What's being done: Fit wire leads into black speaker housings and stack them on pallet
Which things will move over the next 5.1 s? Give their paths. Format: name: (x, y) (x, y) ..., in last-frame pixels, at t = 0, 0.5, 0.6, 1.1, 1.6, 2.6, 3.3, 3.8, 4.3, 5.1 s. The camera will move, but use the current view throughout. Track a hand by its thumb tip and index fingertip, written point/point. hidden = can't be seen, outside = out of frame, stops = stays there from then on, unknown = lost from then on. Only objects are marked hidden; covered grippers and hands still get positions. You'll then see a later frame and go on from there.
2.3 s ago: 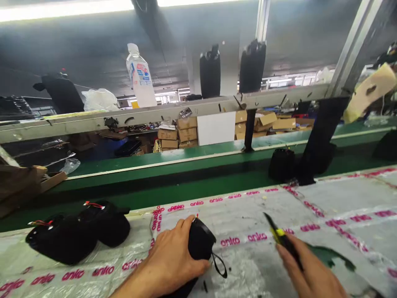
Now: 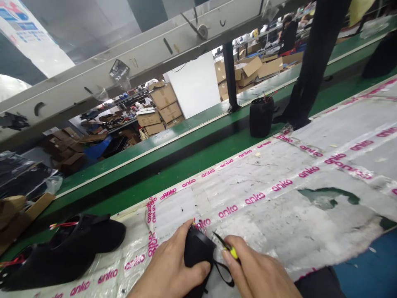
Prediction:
black and yellow utility knife: (233, 252) (220, 258) (221, 258) (221, 259) (219, 255) (224, 259) (222, 255) (246, 270) (237, 276) (238, 280)
black speaker housing with strap: (197, 261) (196, 260) (197, 261) (198, 261) (199, 257) (201, 265) (202, 261) (202, 272) (208, 278) (214, 274)
left hand: (202, 265)/(193, 221) (200, 263)/(194, 222) (201, 264)/(195, 222) (203, 264)/(195, 222) (202, 263)/(194, 223) (207, 264)/(195, 223) (207, 264)/(194, 223) (208, 269)/(192, 223) (215, 281)/(200, 233) (219, 280)/(200, 235)
right hand: (227, 257)/(221, 251) (222, 259)/(218, 261) (221, 260)/(217, 261) (222, 257)/(221, 262) (221, 256)/(220, 260) (223, 259)/(222, 264) (224, 260)/(221, 264) (243, 271)/(239, 273) (239, 271)/(236, 276) (253, 283)/(241, 285)

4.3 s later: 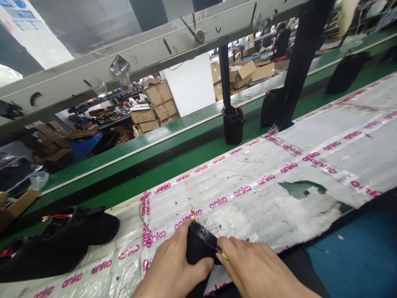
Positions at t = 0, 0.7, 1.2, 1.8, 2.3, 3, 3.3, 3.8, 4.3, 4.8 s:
black and yellow utility knife: (224, 255) (225, 259) (221, 253) (225, 252) (224, 258) (224, 256) (224, 255) (224, 254) (224, 254) (249, 234)
black speaker housing with strap: (198, 257) (204, 255) (207, 253) (202, 252) (202, 253) (202, 252) (203, 253) (203, 253) (206, 253) (206, 252)
left hand: (204, 259)/(193, 220) (209, 259)/(193, 223) (211, 258)/(194, 226) (206, 255)/(194, 224) (207, 257)/(193, 223) (208, 253)/(192, 224) (209, 252)/(193, 226) (208, 256)/(193, 223) (209, 258)/(198, 228) (208, 258)/(193, 222)
right hand: (226, 251)/(223, 255) (237, 260)/(227, 262) (242, 267)/(226, 261) (226, 252)/(225, 259) (225, 255)/(224, 264) (239, 265)/(224, 254) unknown

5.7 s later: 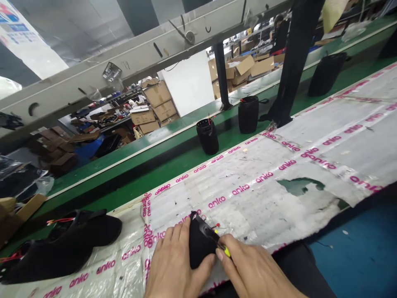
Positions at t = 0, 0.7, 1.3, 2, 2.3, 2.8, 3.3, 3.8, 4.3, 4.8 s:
black and yellow utility knife: (226, 251) (227, 254) (226, 255) (224, 252) (226, 252) (228, 255) (226, 253) (234, 246) (233, 253) (233, 255)
black speaker housing with strap: (200, 248) (205, 251) (207, 251) (205, 251) (206, 251) (209, 254) (208, 252) (202, 253) (207, 254) (208, 256)
left hand: (203, 253)/(188, 220) (209, 255)/(192, 219) (207, 253)/(193, 217) (207, 252)/(191, 218) (207, 251)/(192, 218) (207, 256)/(193, 220) (209, 263)/(196, 215) (202, 240)/(192, 214) (210, 247)/(198, 215) (209, 240)/(197, 217)
right hand: (224, 249)/(222, 254) (226, 252)/(224, 258) (226, 252)/(224, 260) (223, 251)/(222, 256) (225, 250)/(223, 258) (228, 253)/(225, 258) (242, 265)/(227, 257) (230, 245)/(225, 247) (231, 252)/(226, 255) (229, 253)/(225, 257)

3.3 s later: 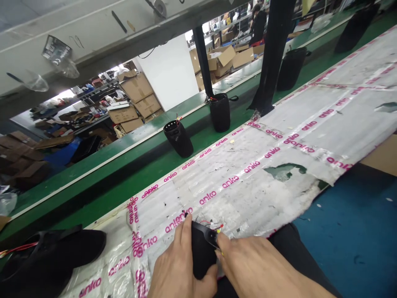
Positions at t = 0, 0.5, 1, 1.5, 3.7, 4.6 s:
black and yellow utility knife: (220, 252) (228, 244) (227, 251) (227, 252) (215, 238) (212, 246)
left hand: (203, 265)/(187, 216) (194, 243)/(182, 216) (203, 250)/(188, 216) (202, 242)/(188, 218) (202, 234)/(188, 220) (202, 244)/(188, 218)
right hand: (237, 261)/(221, 256) (223, 244)/(218, 246) (225, 250)/(221, 253) (223, 252)/(220, 256) (223, 253)/(216, 248) (225, 253)/(217, 254)

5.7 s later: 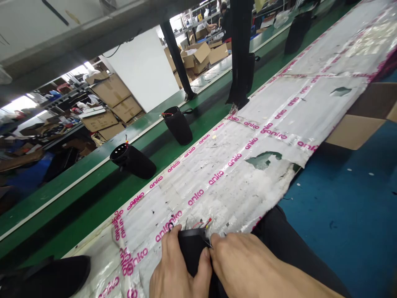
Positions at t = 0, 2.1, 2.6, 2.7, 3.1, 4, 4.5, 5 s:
black and yellow utility knife: (209, 245) hidden hidden hidden (209, 236) (194, 245) stops
black speaker housing with strap: (194, 261) (238, 114) stops
black speaker housing with strap: (133, 161) (111, 177) (137, 270) (157, 275) (171, 263) (179, 251) (181, 250) (189, 245)
left hand: (195, 245)/(180, 226) (106, 165)/(90, 169) (156, 255)/(140, 217) (181, 279)/(163, 230) (176, 267)/(168, 228) (179, 260)/(165, 223) (180, 259)/(164, 223) (185, 258)/(168, 222)

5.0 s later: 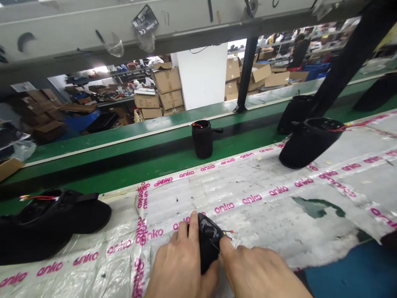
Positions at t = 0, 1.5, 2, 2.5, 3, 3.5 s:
black and yellow utility knife: (219, 251) hidden hidden (254, 262) (256, 264) (257, 271)
black speaker housing with strap: (207, 247) (209, 261) (211, 260) (213, 243) (224, 256) (225, 258)
left hand: (205, 257)/(194, 214) (211, 275)/(203, 229) (214, 275)/(200, 221) (217, 256)/(202, 216) (219, 273)/(208, 219) (219, 268)/(209, 221)

